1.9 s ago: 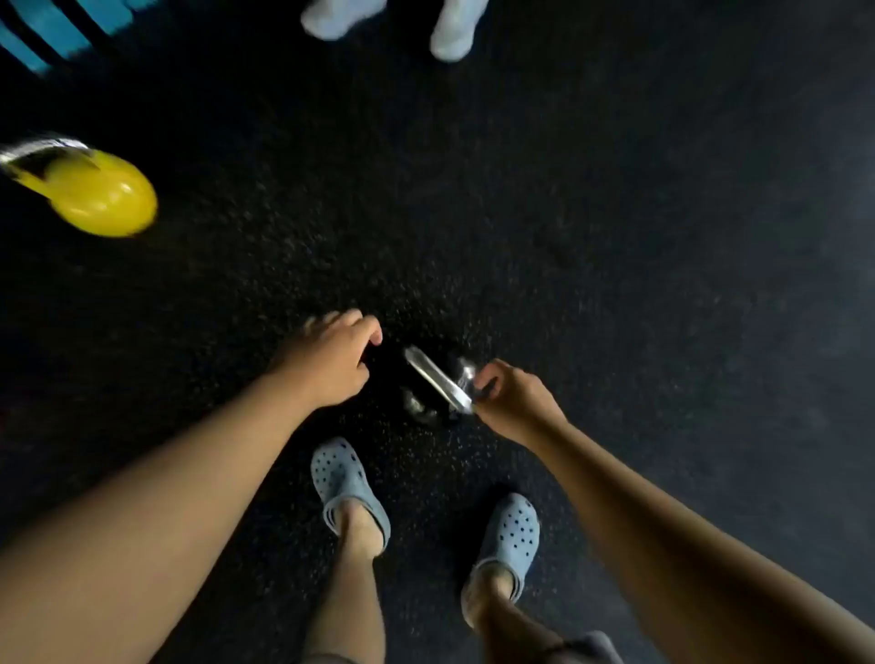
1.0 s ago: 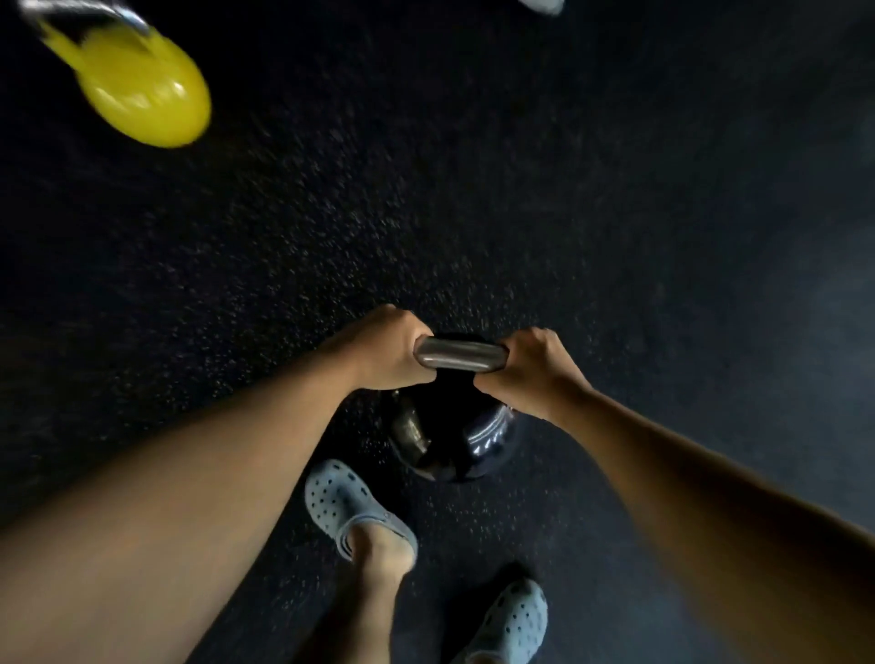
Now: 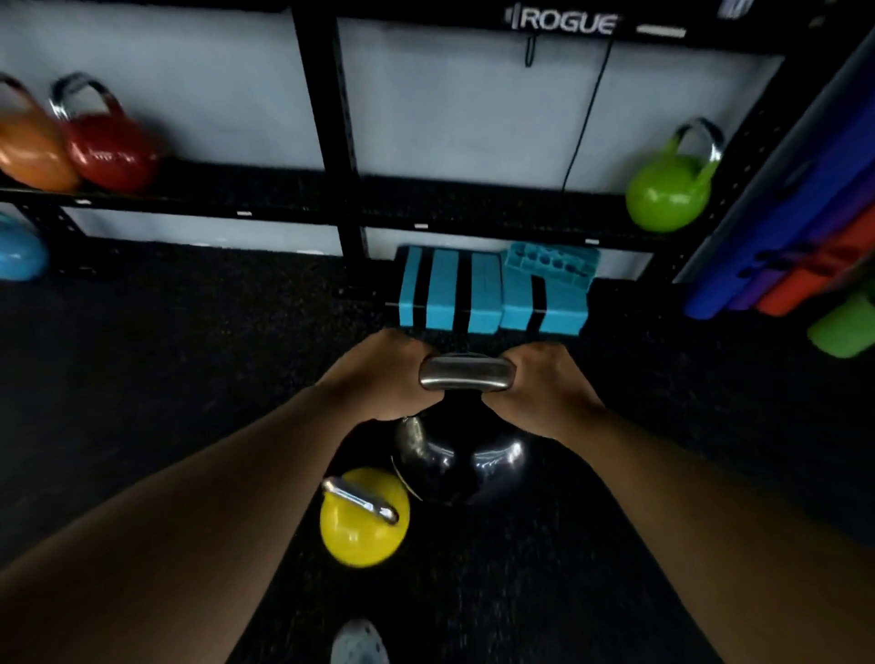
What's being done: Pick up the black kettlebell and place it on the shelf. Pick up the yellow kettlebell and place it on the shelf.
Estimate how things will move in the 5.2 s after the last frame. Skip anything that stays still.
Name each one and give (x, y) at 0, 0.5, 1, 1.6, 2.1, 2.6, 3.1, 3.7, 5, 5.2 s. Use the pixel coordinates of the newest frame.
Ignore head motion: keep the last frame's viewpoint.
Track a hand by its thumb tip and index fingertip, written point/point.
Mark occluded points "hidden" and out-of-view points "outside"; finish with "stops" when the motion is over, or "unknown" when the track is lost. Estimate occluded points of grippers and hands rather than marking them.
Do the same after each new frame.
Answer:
black kettlebell: (461, 441) (433, 249) (431, 195) (420, 170) (423, 178) (418, 165) stops
yellow kettlebell: (364, 516) (364, 516) (364, 516) (364, 516) (364, 516) (364, 516) (364, 516) (364, 516) (299, 326) (273, 270)
left hand: (436, 377)/(429, 372) (418, 216)/(421, 210) (415, 160)/(421, 147) (407, 129)/(408, 127) (414, 125)/(410, 121) (381, 159)/(376, 135) (327, 243)/(336, 237) (307, 441)/(326, 429) (270, 291)/(257, 288) (247, 235)/(232, 230)
right hand: (484, 384)/(498, 388) (448, 216)/(456, 212) (441, 155)/(439, 155) (434, 125)/(436, 120) (439, 126)/(443, 126) (421, 126)/(417, 109) (361, 225)/(360, 215) (359, 429)/(358, 424) (307, 290)/(313, 288) (282, 237)/(292, 238)

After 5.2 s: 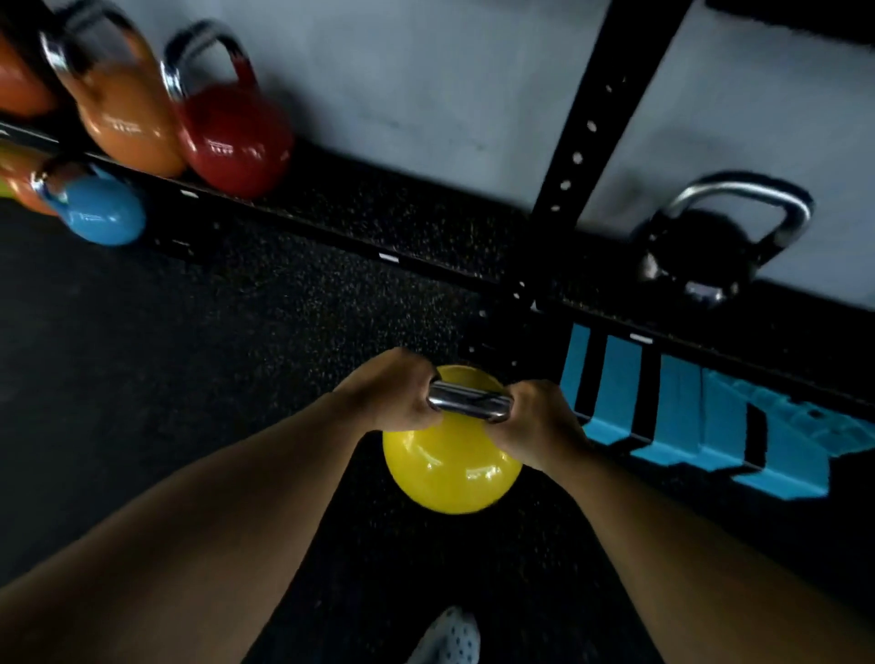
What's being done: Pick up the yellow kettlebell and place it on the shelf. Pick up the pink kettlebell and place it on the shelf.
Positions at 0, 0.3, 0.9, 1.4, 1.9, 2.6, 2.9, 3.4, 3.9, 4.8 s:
yellow kettlebell: (453, 445) (430, 310) (448, 200) (452, 198) (456, 190) stops
pink kettlebell: outside outside outside outside outside outside outside outside outside (315, 209)
left hand: (433, 403)/(414, 398) (409, 246)/(398, 246) (434, 139)/(432, 134) (442, 129)/(447, 112) (346, 161)/(349, 148) outside outside outside outside (254, 132)/(250, 137)
right hand: (487, 413)/(501, 413) (462, 262)/(470, 264) (481, 144)/(480, 143) (487, 137)/(501, 123) (391, 110)/(387, 112) outside outside outside (51, 646)/(61, 635) (299, 140)/(312, 145)

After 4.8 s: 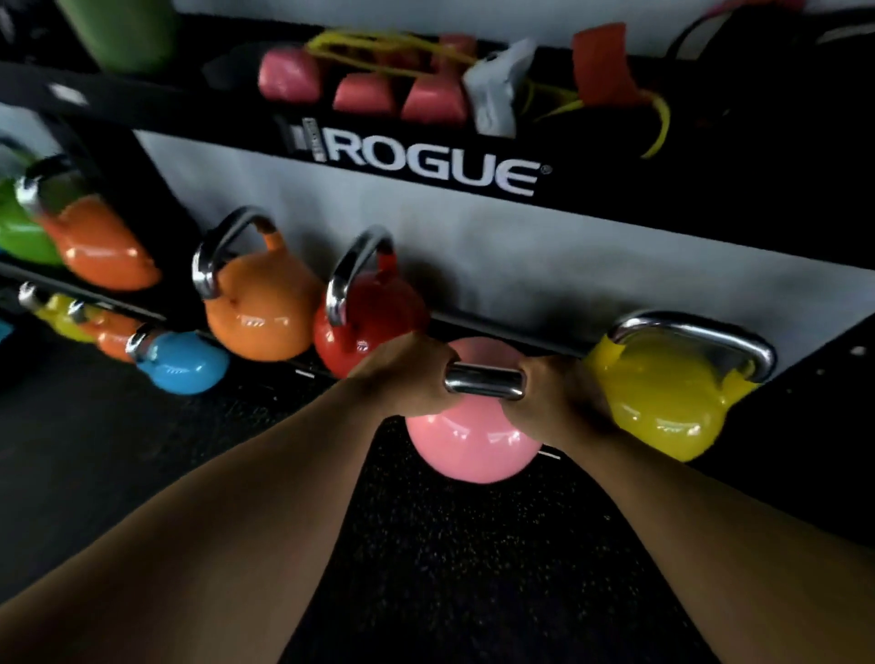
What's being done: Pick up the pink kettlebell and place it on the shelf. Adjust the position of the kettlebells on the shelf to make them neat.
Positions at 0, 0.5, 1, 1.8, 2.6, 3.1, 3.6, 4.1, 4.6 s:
pink kettlebell: (474, 416) (492, 358) (495, 354) (476, 350) stops
left hand: (452, 383)/(442, 383) (477, 306)/(471, 304) (489, 273)/(488, 274) (604, 385)/(649, 340) outside outside outside outside outside
right hand: (506, 386)/(514, 384) (529, 319)/(529, 311) (544, 297)/(538, 286) (725, 402)/(724, 368) outside outside outside outside outside

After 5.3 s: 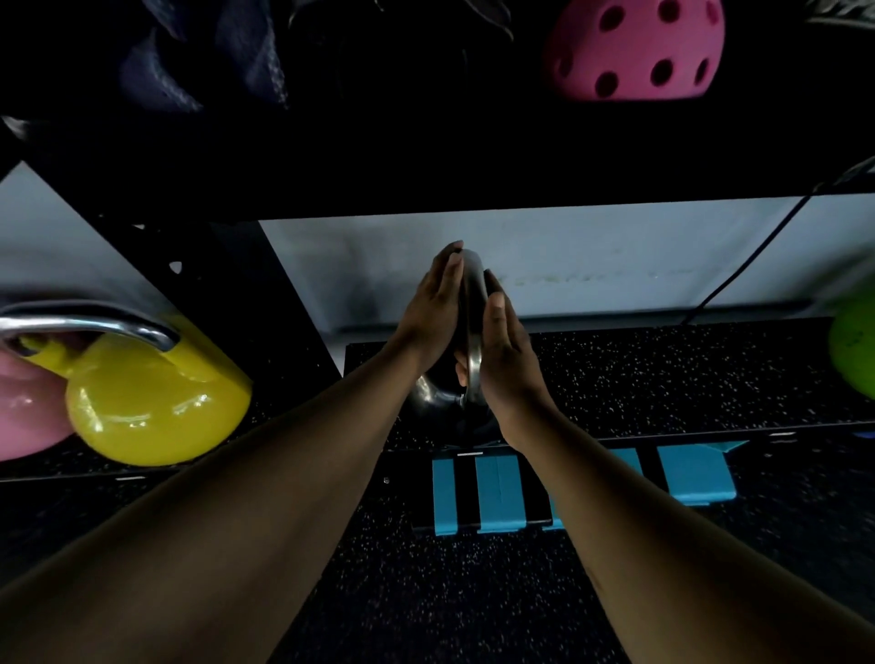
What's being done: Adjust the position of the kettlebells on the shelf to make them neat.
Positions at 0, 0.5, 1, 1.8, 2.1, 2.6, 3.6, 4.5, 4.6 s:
yellow kettlebell: (157, 393) (157, 393) (157, 393) (147, 393) (162, 390) (141, 397) hidden (67, 401) (87, 399)
left hand: (451, 259)/(459, 242) (453, 258)/(457, 245) (363, 379)/(373, 345) (1, 346)/(10, 291) (28, 325)/(9, 299) (34, 302)/(65, 294) unknown
right hand: (495, 297)/(482, 271) (489, 296)/(483, 273) (409, 348)/(427, 334) (42, 329)/(93, 308) (60, 321)/(109, 300) (22, 329)/(65, 324) unknown

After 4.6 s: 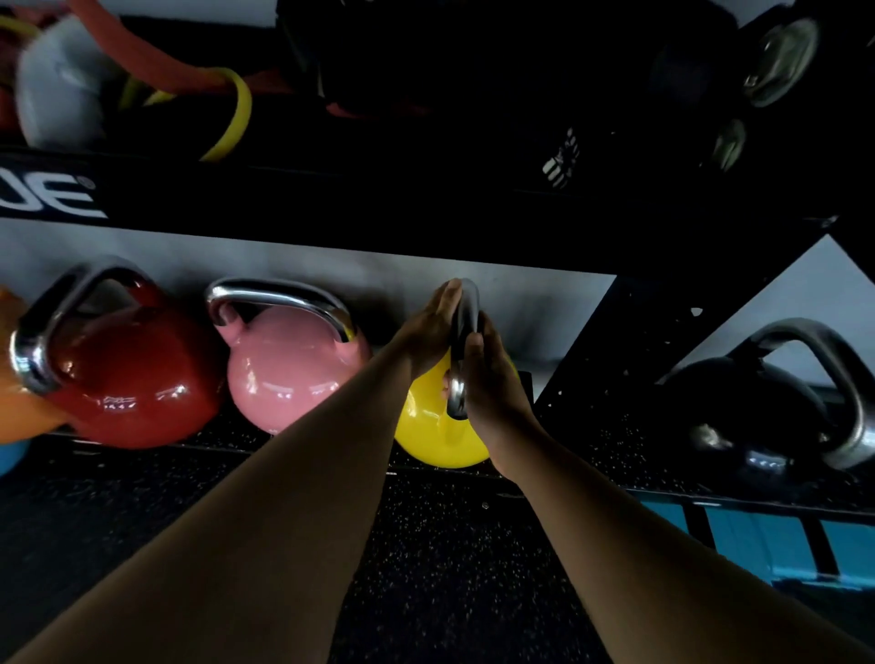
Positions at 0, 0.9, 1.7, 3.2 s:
yellow kettlebell: (453, 398) (403, 386) stops
left hand: (467, 297)/(458, 278) (233, 292)/(222, 271) (258, 268)/(275, 262) (260, 264)/(287, 262)
right hand: (473, 334)/(465, 307) (273, 291)/(310, 285) (271, 307)/(259, 301) (264, 313)/(277, 292)

